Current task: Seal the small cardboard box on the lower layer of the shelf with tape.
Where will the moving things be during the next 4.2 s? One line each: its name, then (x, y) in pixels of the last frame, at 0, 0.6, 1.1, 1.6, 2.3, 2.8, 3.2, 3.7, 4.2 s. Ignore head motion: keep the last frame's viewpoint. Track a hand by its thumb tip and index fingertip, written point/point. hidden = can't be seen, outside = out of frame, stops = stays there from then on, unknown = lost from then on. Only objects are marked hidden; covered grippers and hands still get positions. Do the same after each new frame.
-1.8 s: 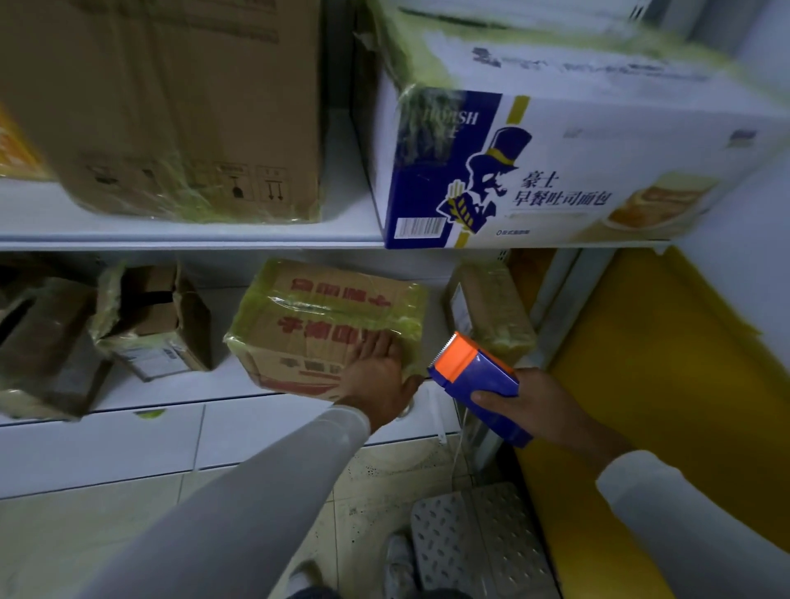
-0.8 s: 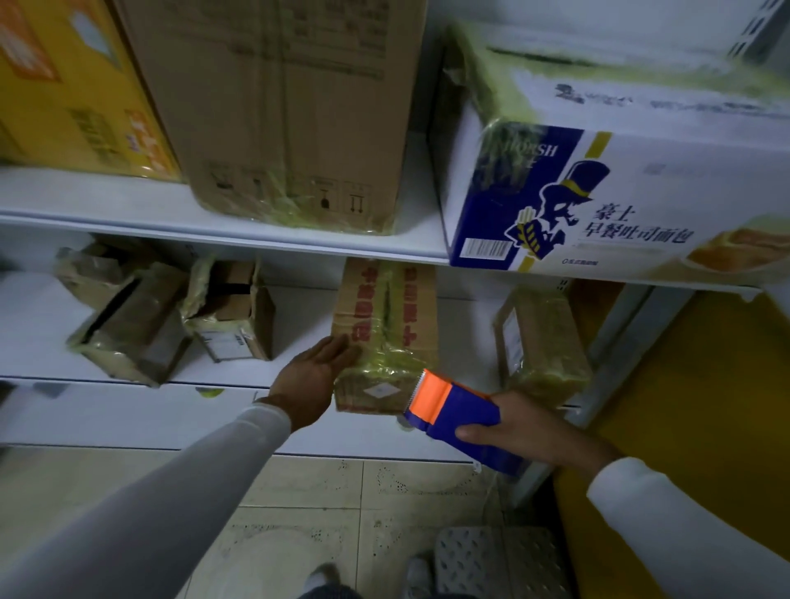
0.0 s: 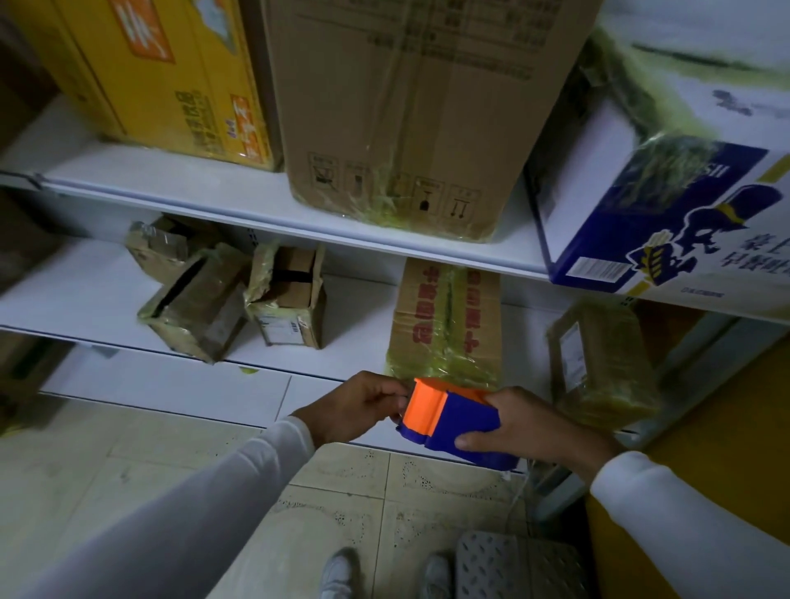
blue and orange tape dispenser: (454, 424) (451, 425) (495, 388) (500, 383) (495, 380) (493, 384) (576, 406) (551, 409) (538, 419)
left hand: (403, 399)/(410, 416) (398, 395)/(410, 403) (374, 355)/(377, 362) (383, 362)/(387, 366) (403, 367)/(403, 355) (424, 370)/(441, 338) (425, 364)/(436, 338) (477, 378)/(490, 349) (484, 377)/(489, 341)
right hand: (455, 442)/(458, 418) (452, 443)/(458, 424) (491, 398)/(502, 401) (491, 391)/(524, 395) (481, 387)/(525, 377) (477, 388)/(503, 389) (568, 414)/(584, 419) (543, 418)/(552, 419) (522, 417)/(546, 424)

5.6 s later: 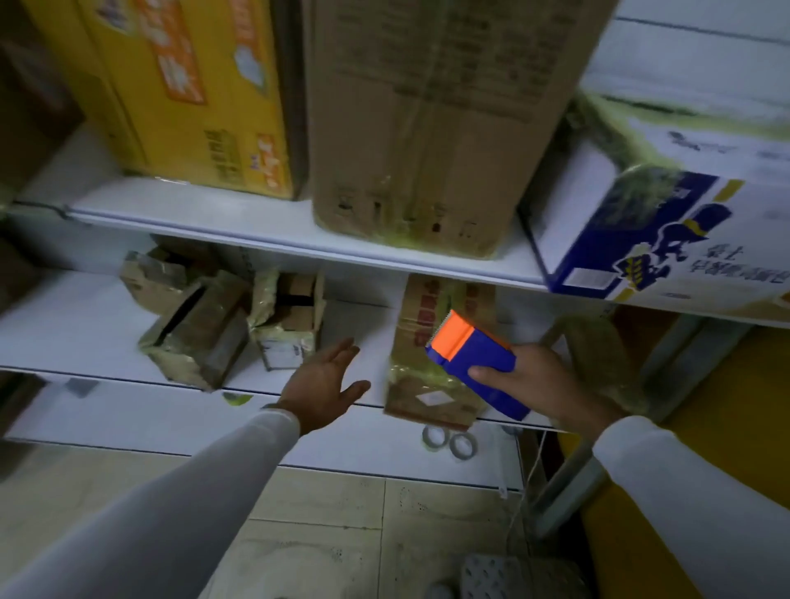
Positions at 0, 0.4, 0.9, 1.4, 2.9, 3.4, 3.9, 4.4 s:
blue and orange tape dispenser: (475, 363) (345, 370) (353, 366) (350, 374) (336, 398) (333, 386) (325, 381) (303, 375)
small taped cardboard box: (288, 319) (288, 319) (289, 311) (296, 311) (291, 343) (294, 345) (291, 338) (280, 330)
left hand: (369, 380)/(358, 343) (248, 372)/(245, 342) (283, 341)/(268, 308) (305, 347)/(288, 318) (261, 335)/(274, 317) (271, 338)/(289, 313) (275, 322)/(293, 301) (271, 348)/(291, 341)
right hand: (470, 372)/(487, 378) (336, 377)/(354, 376) (345, 372)/(362, 379) (343, 381)/(362, 386) (322, 400)/(345, 395) (323, 393)/(343, 405) (316, 389)/(336, 400) (293, 385)/(313, 384)

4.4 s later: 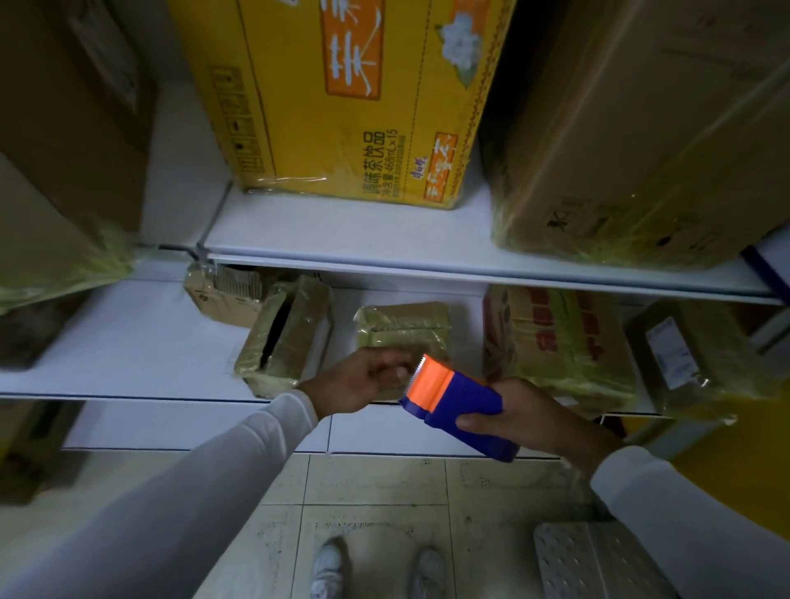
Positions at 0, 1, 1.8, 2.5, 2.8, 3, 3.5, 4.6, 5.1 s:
blue and orange tape dispenser: (457, 405) (471, 318) (455, 336) (454, 340) (443, 348) (426, 365) (446, 393) (463, 451) (451, 448)
small taped cardboard box: (402, 346) (402, 346) (402, 346) (402, 346) (394, 353) (384, 356) (381, 365) (381, 343) (391, 345)
left hand: (403, 372)/(417, 360) (342, 326)/(352, 336) (354, 345)/(354, 341) (347, 332)/(350, 330) (354, 327)/(354, 322) (349, 322)/(356, 305) (378, 329)/(386, 309) (429, 375)/(422, 332) (392, 379)/(420, 337)
right hand: (453, 420)/(466, 413) (472, 324)/(459, 318) (448, 348)/(462, 347) (449, 348)/(461, 349) (436, 355)/(454, 360) (419, 371)/(433, 380) (439, 397)/(452, 409) (452, 447)/(478, 469) (446, 456)/(457, 466)

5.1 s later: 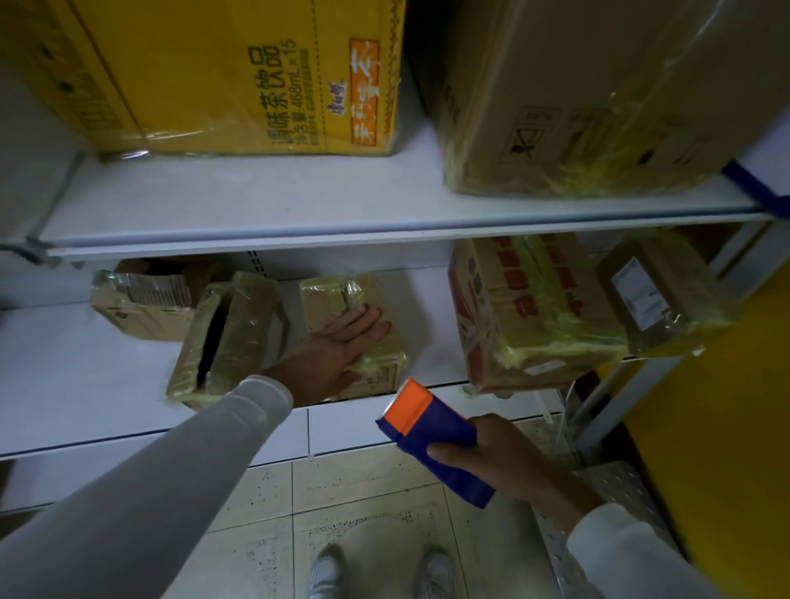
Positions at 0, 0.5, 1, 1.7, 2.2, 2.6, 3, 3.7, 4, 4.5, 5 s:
blue and orange tape dispenser: (434, 437) (416, 426) (399, 419) (398, 421) (425, 362) (403, 392) (394, 409) (428, 412) (435, 414) (438, 405) (427, 390)
left hand: (359, 371)/(383, 319) (340, 385)/(348, 358) (344, 384)/(363, 377) (333, 413)/(352, 409) (319, 385)/(329, 386) (343, 383)/(365, 378) (337, 398)/(357, 396) (349, 399)/(357, 397) (329, 367)/(333, 366) (346, 356)/(344, 345) (345, 343)/(345, 333)
right hand: (430, 449)/(444, 455) (412, 444)/(432, 444) (399, 440)/(408, 419) (402, 442)/(412, 424) (426, 376)/(440, 367) (406, 410)/(415, 396) (401, 430)/(409, 410) (433, 433)/(436, 410) (439, 436)/(448, 415) (441, 425)/(446, 404) (431, 413)/(437, 389)

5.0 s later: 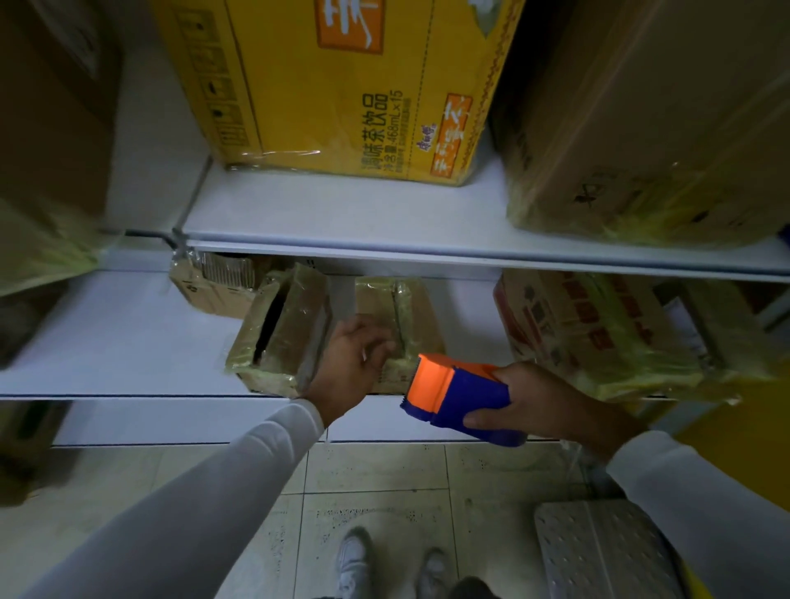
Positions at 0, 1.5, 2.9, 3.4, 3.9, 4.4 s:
blue and orange tape dispenser: (460, 398) (483, 409) (473, 424) (471, 430) (460, 430) (457, 422)
left hand: (389, 343)/(389, 334) (434, 393)/(451, 394) (465, 371)/(486, 368) (465, 369)/(476, 370) (458, 372)/(466, 375) (459, 365)/(462, 363)
right hand: (462, 420)/(469, 398) (491, 430)/(489, 407) (489, 455)/(482, 420) (489, 470)/(484, 422) (477, 470)/(472, 421) (472, 463)/(486, 423)

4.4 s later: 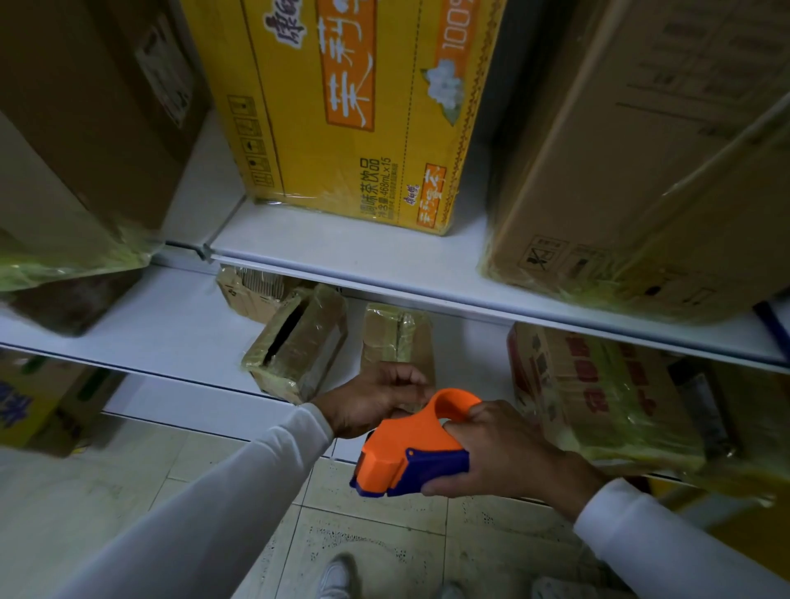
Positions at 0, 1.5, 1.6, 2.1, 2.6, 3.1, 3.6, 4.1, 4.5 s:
blue and orange tape dispenser: (416, 447) (439, 444) (437, 444) (464, 435) (467, 434) (474, 440) (460, 445) stops
left hand: (431, 396)/(434, 394) (425, 402)/(438, 391) (425, 403)/(437, 394) (411, 395)/(422, 400) (393, 374)/(399, 379) (400, 403)/(396, 407) (401, 396)/(394, 407) (387, 405)/(390, 411) (377, 399)/(382, 404)
right hand: (419, 487)/(446, 455) (441, 480)/(456, 446) (439, 478)/(457, 448) (468, 469)/(476, 441) (472, 451)/(477, 445) (478, 455)/(490, 464) (462, 454)/(471, 464) stops

